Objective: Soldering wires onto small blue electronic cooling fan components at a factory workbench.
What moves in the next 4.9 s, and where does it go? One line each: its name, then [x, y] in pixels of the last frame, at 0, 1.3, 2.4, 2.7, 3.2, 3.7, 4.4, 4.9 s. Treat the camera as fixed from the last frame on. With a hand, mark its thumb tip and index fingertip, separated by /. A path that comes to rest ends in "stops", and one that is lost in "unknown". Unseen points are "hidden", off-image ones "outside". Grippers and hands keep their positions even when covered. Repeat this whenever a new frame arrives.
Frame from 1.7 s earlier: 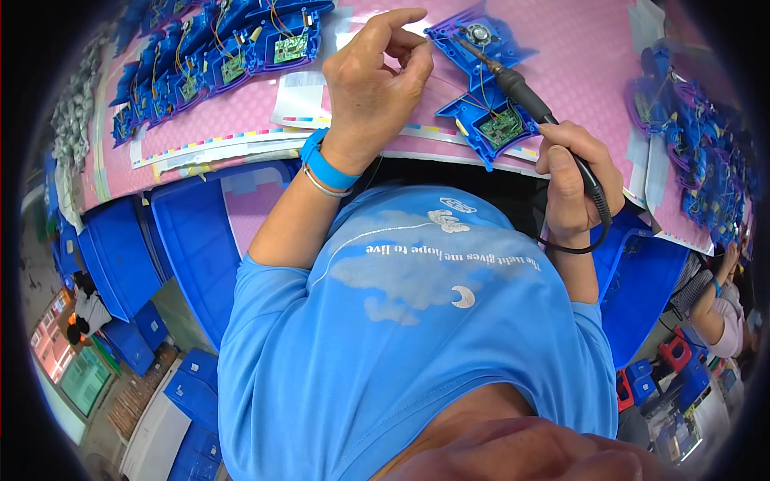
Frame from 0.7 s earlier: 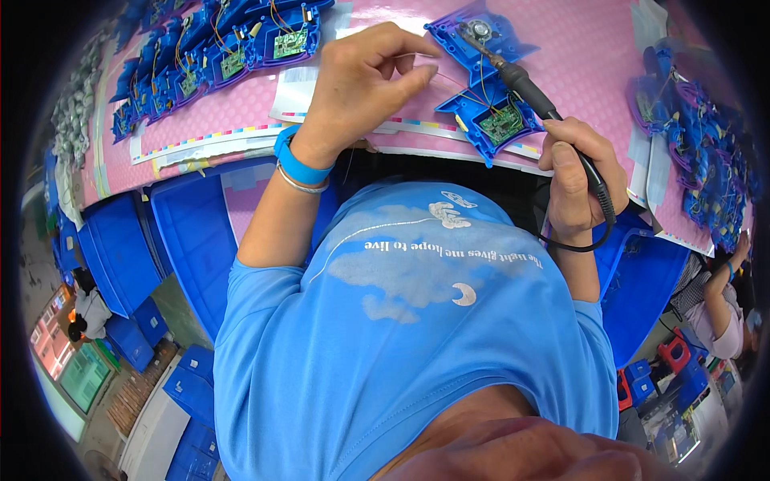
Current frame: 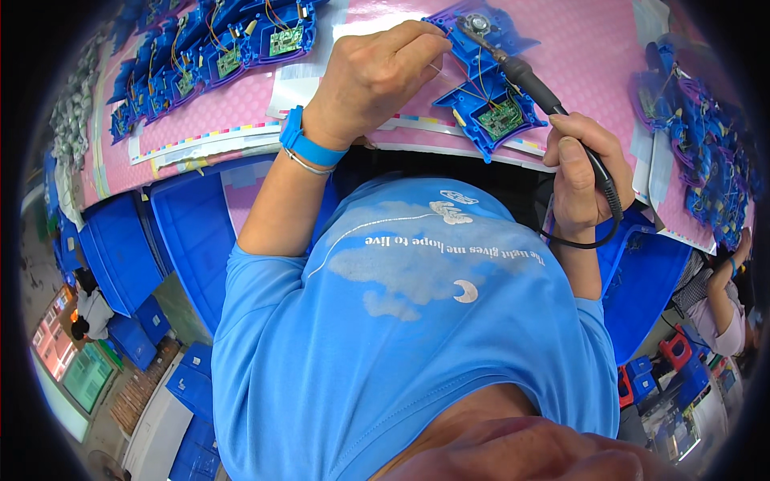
black soldering iron: [529, 82] [545, 84] [546, 83] [550, 84] [554, 85] [575, 89] [598, 92] [548, 69]
thin solder wire: [436, 69] [432, 89] [462, 74] [459, 72] [459, 71] hidden hidden hidden
blue wired housing with circuit board: [484, 79] [484, 79] [484, 79] [484, 79] [484, 79] [484, 79] [343, 15] [200, 46]
left hand: [434, 63]/[443, 49] [431, 91]/[439, 81] [461, 66]/[459, 56] [461, 67]/[460, 54] [456, 67]/[459, 53] [433, 114]/[457, 85] [291, 28]/[315, 8] [171, 67]/[181, 50]
right hand: [563, 141]/[556, 119] [582, 150]/[579, 125] [582, 156]/[577, 127] [588, 162]/[584, 127] [591, 155]/[589, 127] [605, 162]/[603, 135] [631, 159]/[628, 134] [585, 130]/[575, 106]

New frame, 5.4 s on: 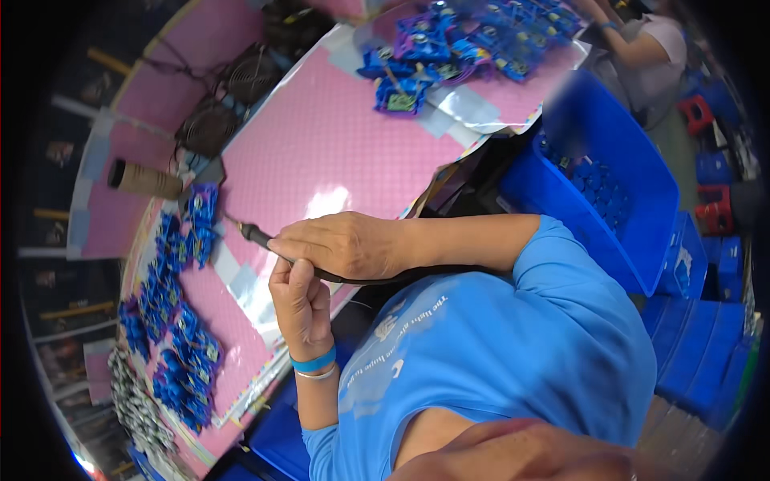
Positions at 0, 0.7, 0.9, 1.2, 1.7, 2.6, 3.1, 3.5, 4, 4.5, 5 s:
black soldering iron: [257, 237] [298, 89] [323, 87] [338, 93] [304, 149] [236, 273] [231, 286] [220, 299] [220, 306] [220, 320] [222, 314]
blue wired housing with circuit board: [392, 84] [392, 84] [396, 90] [402, 96] [357, 146] [281, 249] [286, 249] [288, 260] [283, 263] [280, 282] [282, 277]
pile of blue housings: [481, 38] [467, 51] [471, 59] [462, 70] [423, 99] [349, 143] [366, 122] stops
small bunch of blue housings: hidden hidden hidden hidden hidden outside [453, 7] [458, 22] [444, 52] [446, 60] [446, 60]
left hand: [301, 254]/[302, 260] [357, 100]/[346, 94] [373, 105]/[362, 98] [389, 115]/[380, 107] [361, 171]/[356, 157] [289, 276]/[285, 265] [285, 282]/[276, 272] [271, 288]/[257, 280] [265, 292]/[254, 285] [266, 306]/[255, 301] [264, 303]/[255, 299]
right hand: [308, 264]/[274, 248] [558, 1]/[568, 2] [546, 5]/[551, 2] [546, 11]/[544, 8] [522, 30]/[522, 27] [366, 40]/[377, 32] [458, 2]/outside [483, 24]/[481, 18] [474, 35]/[454, 21] outside outside

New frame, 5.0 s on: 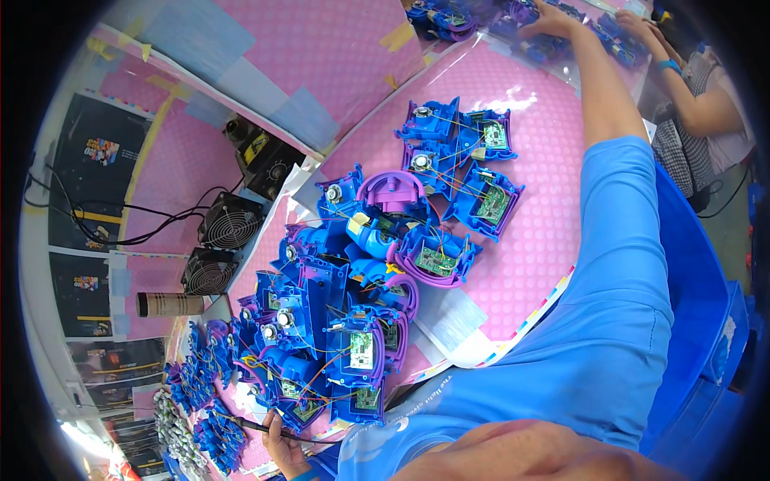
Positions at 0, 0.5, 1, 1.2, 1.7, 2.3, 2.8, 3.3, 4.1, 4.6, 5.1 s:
black soldering iron: [243, 422] [248, 422] [249, 414] [250, 412] [254, 416] [259, 417] [259, 417] [257, 417] [251, 426] [287, 429] [279, 396]
blue wired housing with circuit board: hidden hidden hidden hidden [268, 314] [248, 360] stops
pile of blue housings: [337, 313] [337, 313] [337, 313] [328, 312] [340, 314] [309, 356] stops
small bunch of blue housings: [460, 159] [460, 159] [470, 152] [461, 156] [474, 171] hidden hidden hidden hidden hidden hidden
small bunch of blue and purple housings: [532, 31] [534, 52] [543, 144] [544, 168] [530, 222] [523, 235] stops
left hand: [275, 417]/[270, 410] [278, 415]/[274, 407] [280, 408]/[276, 399] [283, 407]/[278, 396] [287, 411]/[280, 396] [285, 418]/[280, 400] [288, 418]/[282, 401] [288, 419]/[280, 402] [283, 431]/[263, 413] [330, 466]/[287, 426] [291, 411]/[277, 402]
right hand: [525, 39]/outside [528, 55]/[509, 18] [537, 152]/[508, 89] [544, 178]/[519, 111] [522, 193]/[504, 117] [296, 461]/[249, 425] [310, 471]/[247, 430] outside/[241, 458] outside [322, 448]/[296, 450] [305, 413]/[291, 418]

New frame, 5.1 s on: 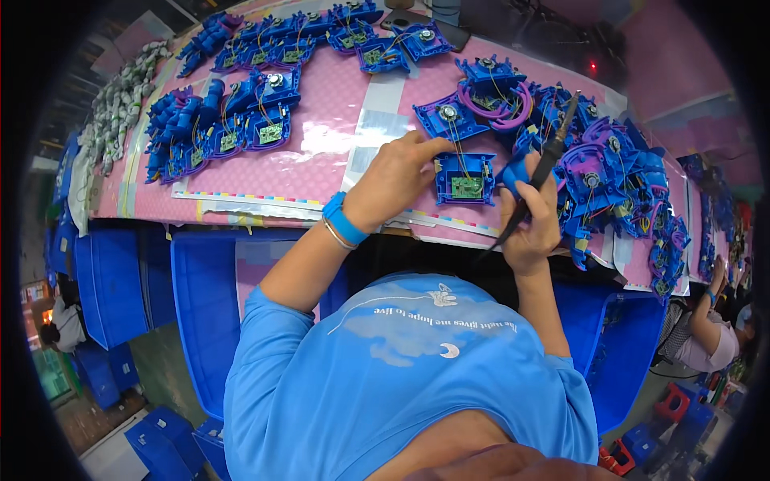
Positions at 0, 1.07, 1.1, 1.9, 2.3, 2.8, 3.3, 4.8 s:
black soldering iron: [549, 159] [465, 167] [465, 165] [455, 138] [465, 125] [455, 194] stops
thin solder wire: hidden [367, 247] [366, 248] [399, 188] [420, 196] [379, 170] stops
blue wired housing with circuit board: [458, 153] [419, 181] stops
left hand: [431, 169]/[447, 147] [370, 187]/[382, 173] [369, 187]/[381, 173] [383, 191]/[401, 173] [405, 204]/[408, 198] [371, 182]/[365, 187] stops
right hand: [500, 191]/[519, 182] [456, 209]/[459, 198] [457, 208]/[460, 197] [446, 201]/[455, 180] [451, 185]/[468, 165] [480, 237]/[475, 214] [477, 235]/[471, 217] [481, 227]/[474, 208]

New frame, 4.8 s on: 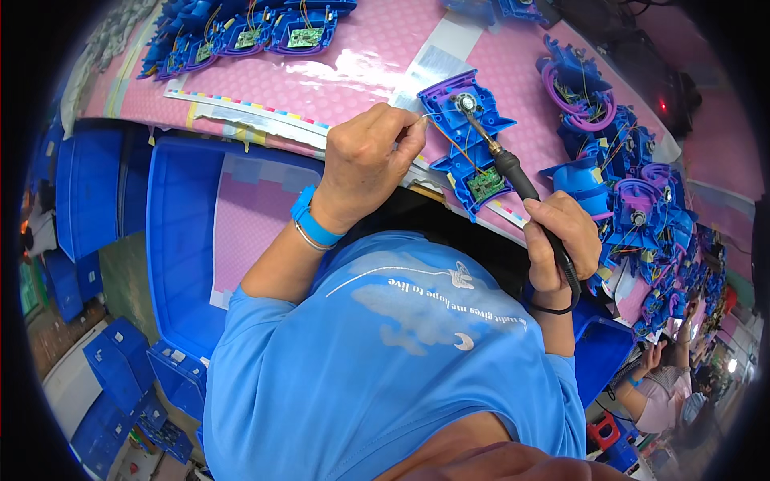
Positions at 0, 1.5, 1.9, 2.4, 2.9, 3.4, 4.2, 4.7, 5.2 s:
black soldering iron: [513, 172] [494, 158] [495, 157] [500, 157] [497, 156] [498, 158] [515, 168] stops
thin solder wire: [430, 115] [423, 111] [396, 160] [436, 143] [436, 143] [435, 143] [441, 145] [455, 153] [454, 152]
left hand: [420, 127]/[413, 127] [414, 123]/[410, 120] [408, 156]/[438, 142] [421, 131]/[434, 118] [422, 131]/[434, 118] [418, 129]/[434, 118] [430, 141]/[443, 127] [443, 142]/[451, 131] [443, 144]/[454, 131]
right hand: [529, 223]/[532, 202] [513, 209]/[517, 187] [517, 209]/[517, 184] [523, 210]/[524, 187] [521, 210]/[520, 187] [523, 212]/[523, 189] [530, 224]/[537, 203] [530, 228]/[536, 207] [529, 224]/[534, 200]

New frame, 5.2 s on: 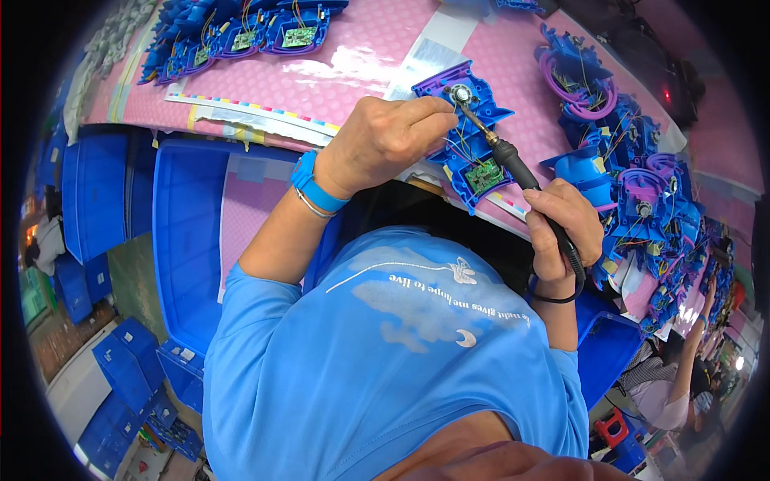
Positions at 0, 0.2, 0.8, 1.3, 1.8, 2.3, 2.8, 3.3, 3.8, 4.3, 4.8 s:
black soldering iron: [510, 160] [514, 162] [511, 164] [524, 161] [567, 163] [616, 192] [630, 174] [638, 149] [651, 174] [527, 113] [549, 123]
thin solder wire: [451, 144] [451, 144] [453, 140] [454, 137] [440, 170] hidden hidden hidden hidden [455, 159] [450, 136]
blue wired housing with circuit board: [470, 136] [470, 136] [470, 136] [470, 136] [470, 136] [407, 49] [283, 14] [274, 9] stops
blue wired housing with circuit board: [576, 76] [576, 76] [576, 76] [576, 76] [576, 76] [576, 76] [576, 76] [589, 87] [574, 72] [444, 114] [451, 133]
left hand: [440, 137]/[450, 123] [441, 134]/[446, 124] [443, 136]/[447, 124] [440, 135]/[450, 120] [428, 174]/[447, 157] [366, 42]/[392, 38] [254, 16]/[276, 2] [569, 70]/[587, 58] [561, 91]/[571, 84] [438, 144]/[449, 130] [441, 143]/[448, 124]
right hand: [529, 216]/[533, 191] [531, 217]/[535, 196] [530, 219]/[534, 197] [538, 221]/[546, 198] [570, 228]/[578, 204] [611, 258]/[621, 230] [608, 219]/[618, 200] [597, 179]/[618, 164] [610, 202]/[630, 194] [469, 180]/[504, 146] [494, 173]/[525, 149]

